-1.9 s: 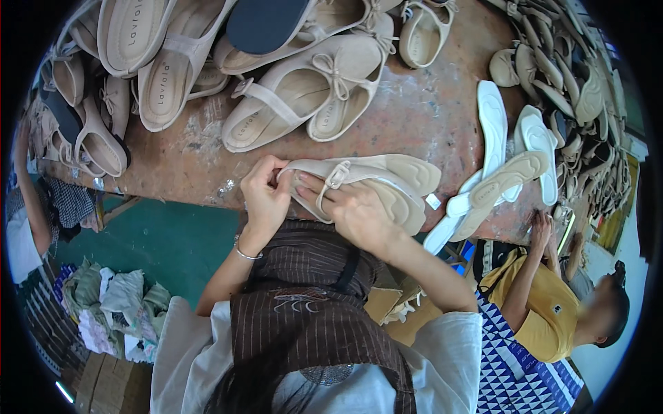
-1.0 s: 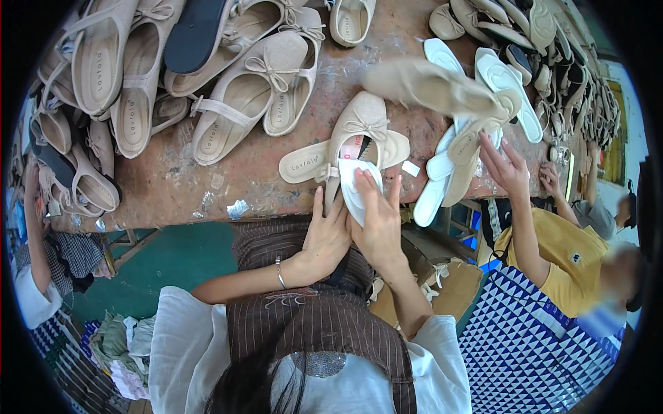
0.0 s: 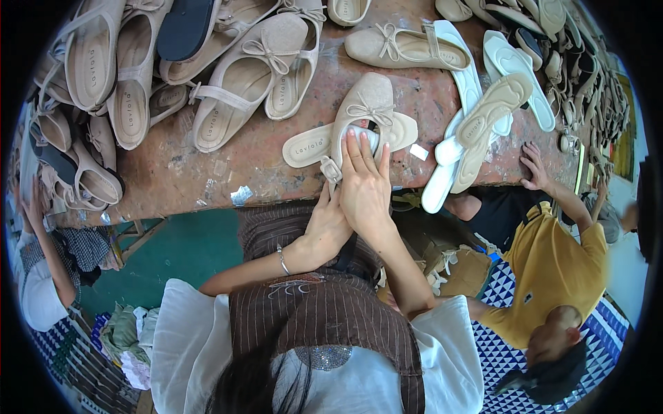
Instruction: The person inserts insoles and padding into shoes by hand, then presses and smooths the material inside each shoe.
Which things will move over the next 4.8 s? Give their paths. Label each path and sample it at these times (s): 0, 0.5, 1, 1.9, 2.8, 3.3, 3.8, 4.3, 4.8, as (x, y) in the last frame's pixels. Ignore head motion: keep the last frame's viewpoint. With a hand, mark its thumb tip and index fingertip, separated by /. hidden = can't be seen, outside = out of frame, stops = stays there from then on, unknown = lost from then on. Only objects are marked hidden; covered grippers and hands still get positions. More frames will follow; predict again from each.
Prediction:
beige bow shoe with strap: (360, 126) (361, 125) (362, 126) (364, 110) hidden hidden hidden hidden hidden
beige insole with white underside: (326, 143) (326, 143) (326, 143) (326, 143) (326, 143) (347, 140) (450, 103) (428, 144) (478, 175)
beige bow shoe with strap: hidden hidden hidden hidden hidden (521, 20) (521, 20) outside (362, 149)
left hand: (350, 220)/(357, 194) (350, 216)/(356, 191) (346, 215)/(353, 190) (382, 167)/(362, 109) unknown
right hand: (345, 172)/(349, 140) (347, 163)/(359, 129) (359, 138)/(361, 118) (437, 60)/(445, 51) (243, 173)/(194, 160) (336, 165)/(326, 125) (448, 103)/(444, 81) (453, 132)/(412, 103) (501, 173)/(469, 136)

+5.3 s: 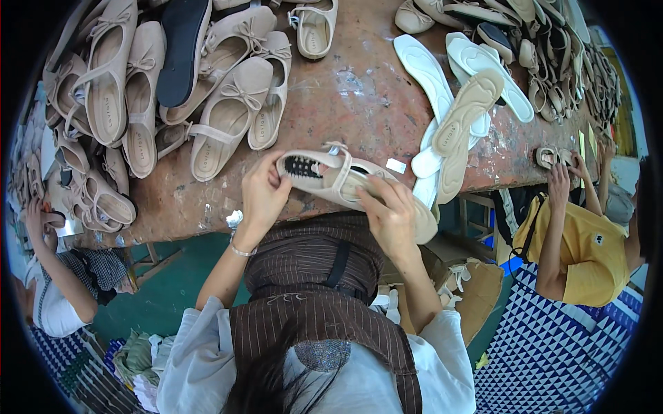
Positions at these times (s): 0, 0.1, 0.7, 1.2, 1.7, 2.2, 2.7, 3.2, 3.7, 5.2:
beige insole with white underside: (388, 207) (353, 195) (340, 192) (354, 196) (356, 159) (358, 169) (363, 169) (368, 149) (372, 146) hidden
beige bow shoe with strap: (342, 181) (337, 185) (328, 185) (333, 191) (348, 158) (362, 149) (363, 144) (365, 142) (365, 142) (341, 31)
left hand: (287, 176)/(283, 152) (282, 189)/(277, 166) (293, 183)/(281, 168) (280, 175)/(282, 171) (313, 200)/(305, 202) (345, 227)/(353, 197) (361, 231)/(370, 204) (356, 229)/(366, 207) (354, 228)/(363, 205) (328, 107)/(320, 101)
right hand: (366, 204)/(362, 190) (350, 202)/(343, 191) (322, 197)/(317, 187) (331, 208)/(308, 193) (377, 124)/(395, 97) (348, 178)/(349, 152) (349, 185)/(348, 158) (346, 172)/(354, 142) (351, 164)/(359, 131) (461, 133)/(472, 132)

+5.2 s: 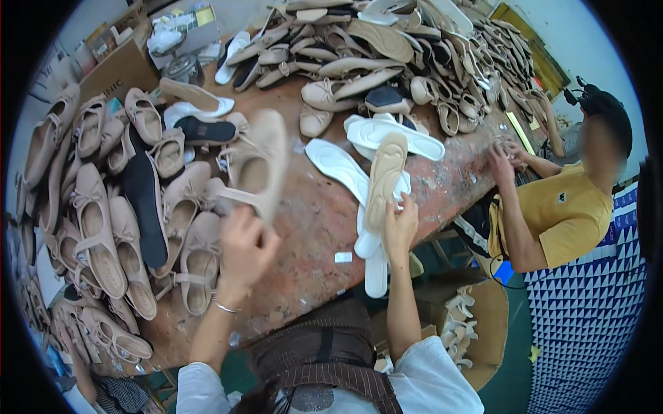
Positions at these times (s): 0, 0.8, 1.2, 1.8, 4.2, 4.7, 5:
beige bow shoe with strap: (256, 171) (180, 152) stops
beige insole with white underside: (385, 178) (380, 175) (372, 187) (343, 239) (279, 294) (286, 289) (293, 289)
white foam insole: (399, 138) (399, 148) (388, 153) (320, 190) (281, 140) stops
beige bow shoe with strap: (368, 83) (376, 78) (312, 154) (298, 276) (281, 290) stops
left hand: (269, 236)/(261, 234) (360, 92)/(355, 80) (320, 158)/(321, 149) (314, 196)/(325, 203) (262, 305)/(242, 291) (249, 296)/(245, 296) (243, 296)/(242, 296)
right hand: (388, 201)/(399, 194) (375, 201)/(380, 195) (367, 204)/(369, 191) (354, 241)/(342, 225) (280, 298)/(266, 294) (287, 307)/(265, 302) (291, 305)/(267, 299)

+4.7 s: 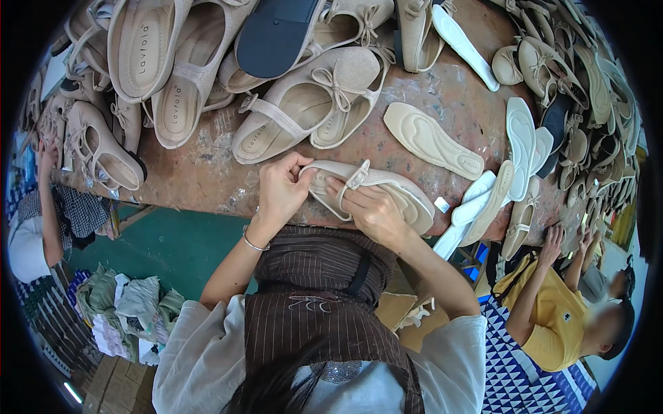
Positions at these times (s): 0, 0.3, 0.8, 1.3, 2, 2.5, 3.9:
beige insole with white underside: (378, 199) (384, 203) (405, 190) (395, 190) (412, 170) (408, 175) hidden
beige bow shoe with strap: (363, 189) (363, 191) (400, 186) (402, 170) (404, 169) (405, 168) (404, 162)
left hand: (314, 169)/(308, 165) (308, 165)/(306, 164) (346, 221)/(337, 220) (356, 241)/(369, 217) (363, 236)/(371, 213) (362, 239)/(372, 215) (385, 212)/(386, 195)
right hand: (350, 209)/(332, 190) (356, 211)/(337, 187) (432, 167)/(455, 146) (380, 198)/(400, 174) (388, 180)/(404, 157) (386, 190)/(405, 166) (432, 169)/(428, 149)

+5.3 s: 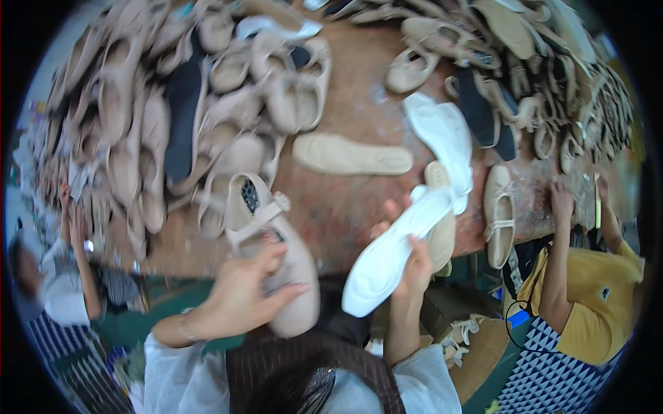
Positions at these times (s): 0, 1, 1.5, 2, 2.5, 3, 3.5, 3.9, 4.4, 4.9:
beige bow shoe with strap: (271, 254) (308, 233) (308, 234) (308, 238) (322, 228) (339, 216) (340, 206) (341, 200) (345, 197) (304, 175)
beige insole with white underside: (397, 250) (336, 234) (335, 240) (345, 246) (345, 225) (349, 240) (359, 214) (367, 193) hidden hidden
left hand: (299, 279)/(284, 249) (283, 240)/(268, 216) (284, 235)/(271, 224) (270, 226)/(268, 224) (289, 257)/(283, 259) (323, 278)/(326, 253) (338, 279)/(338, 252) (337, 277)/(340, 253) (335, 271)/(340, 245) (291, 228)/(282, 223)
right hand: (419, 233)/(399, 202) (312, 240)/(304, 233) (304, 244)/(296, 234) (310, 256)/(284, 238) (351, 214)/(352, 191) (330, 266)/(332, 249) (340, 226)/(345, 201) (339, 221)/(349, 200) (349, 204)/(354, 202) (392, 164)/(392, 144)

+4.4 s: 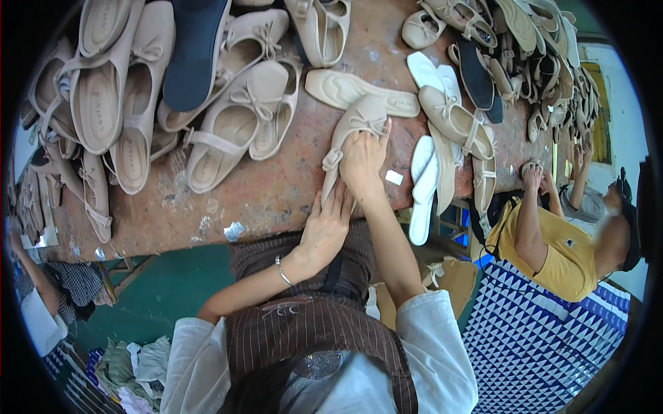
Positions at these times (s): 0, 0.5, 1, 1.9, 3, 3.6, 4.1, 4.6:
beige insole with white underside: (363, 92) (355, 91) (369, 100) (444, 172) (332, 195) (323, 191) (325, 190) (351, 165)
beige bow shoe with strap: (355, 140) (377, 108) outside outside hidden hidden hidden hidden
beige bow shoe with strap: (461, 18) (461, 18) (461, 18) (358, 176) (314, 188) (307, 186) (312, 190) (344, 174)
left hand: (340, 217)/(345, 190) (323, 169)/(316, 163) outside (349, 196)/(328, 188) (265, 201)/(250, 178) (272, 193)/(256, 179) (254, 181)/(253, 179) (328, 228)/(318, 229)
right hand: (351, 148)/(354, 146) (399, 111)/(400, 93) (380, 132)/(389, 117) (461, 166)/(440, 133) (322, 204)/(315, 198) (302, 202)/(294, 194) (313, 209)/(299, 190) (372, 146)/(378, 137)

